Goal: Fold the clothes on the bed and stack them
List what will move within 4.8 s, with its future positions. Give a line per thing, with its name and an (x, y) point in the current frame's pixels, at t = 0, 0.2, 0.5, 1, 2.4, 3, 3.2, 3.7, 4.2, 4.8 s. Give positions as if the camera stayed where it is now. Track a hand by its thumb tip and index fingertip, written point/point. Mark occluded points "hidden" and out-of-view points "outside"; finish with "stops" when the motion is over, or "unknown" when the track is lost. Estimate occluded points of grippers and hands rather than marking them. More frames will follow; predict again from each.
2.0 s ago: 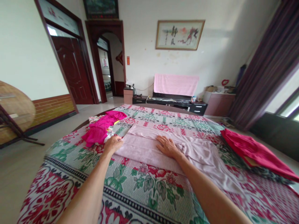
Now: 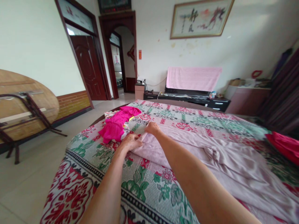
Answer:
pale pink shirt: (206, 157) (204, 157) (210, 156) (217, 160) (213, 161) (212, 162) (215, 163) (216, 161) stops
left hand: (141, 144)/(140, 142) (140, 144)/(139, 145) (146, 141)/(145, 142) (173, 162)/(174, 160) (166, 146)/(162, 150) (163, 145)/(161, 149) (162, 144)/(162, 146) (165, 147)/(166, 146) (164, 150)/(165, 144) (165, 149)/(163, 146)

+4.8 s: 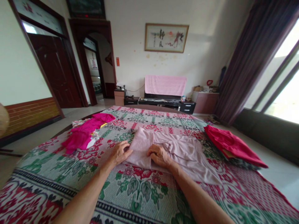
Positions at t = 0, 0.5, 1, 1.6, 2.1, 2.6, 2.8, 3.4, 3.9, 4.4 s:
pale pink shirt: (167, 151) (167, 150) (166, 152) (166, 151) (164, 152) (153, 151) (150, 150) (161, 152) stops
left hand: (131, 150)/(130, 147) (131, 151)/(127, 153) (132, 155)/(127, 157) (133, 157)/(127, 157) (127, 151)/(121, 152) (113, 149)/(112, 147) (119, 142)/(120, 140) (150, 154)/(151, 146) (152, 158)/(154, 150) (148, 150)/(149, 146)
right hand: (153, 155)/(148, 158) (153, 154)/(148, 157) (151, 146)/(145, 146) unknown

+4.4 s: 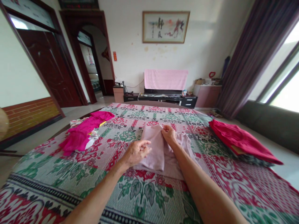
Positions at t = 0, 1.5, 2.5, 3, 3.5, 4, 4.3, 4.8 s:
left hand: (151, 150)/(151, 145) (137, 164)/(135, 161) (132, 164)/(132, 166) (135, 150)/(137, 148) (148, 154)/(148, 145) (149, 155)/(149, 144) (148, 150)/(151, 148) (149, 149)/(152, 149)
right hand: (163, 130)/(163, 126) (137, 164)/(141, 162) (139, 161)/(137, 158) (159, 147)/(154, 145) (161, 151)/(156, 148) (159, 150)/(155, 143) stops

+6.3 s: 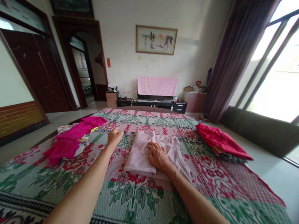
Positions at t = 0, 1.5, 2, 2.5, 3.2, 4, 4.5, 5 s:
pale pink shirt: (156, 154) (156, 155) (153, 156) (146, 153) stops
left hand: (122, 134)/(124, 137) (134, 151)/(127, 158) (132, 165)/(125, 164) (121, 160)/(116, 160) (126, 148)/(127, 147) (118, 140)/(118, 146) (130, 130)/(126, 125) unknown
right hand: (151, 155)/(147, 147) (145, 139)/(145, 137) unknown

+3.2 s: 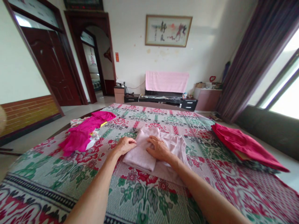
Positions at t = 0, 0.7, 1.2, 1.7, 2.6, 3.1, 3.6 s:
pale pink shirt: (156, 153) (158, 152) (157, 152) (156, 153) (157, 155) (153, 145) (156, 147)
left hand: (136, 145)/(136, 144) (128, 137)/(128, 142) (140, 126)/(135, 121) unknown
right hand: (149, 149)/(147, 141) (148, 149)/(147, 142) (148, 149)/(147, 142) (154, 141)/(153, 134) (159, 134)/(159, 134) (166, 131)/(167, 130) (175, 141)/(174, 140)

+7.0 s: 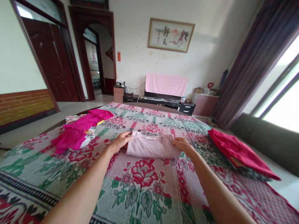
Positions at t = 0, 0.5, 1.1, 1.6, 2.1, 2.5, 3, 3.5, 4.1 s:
left hand: (135, 137)/(135, 134) (128, 135)/(129, 131) (134, 141)/(133, 136) (126, 139)/(126, 141) (127, 154)/(124, 156) (126, 155)/(123, 157) (123, 154)/(121, 156) (130, 150)/(122, 155) (129, 139)/(130, 135)

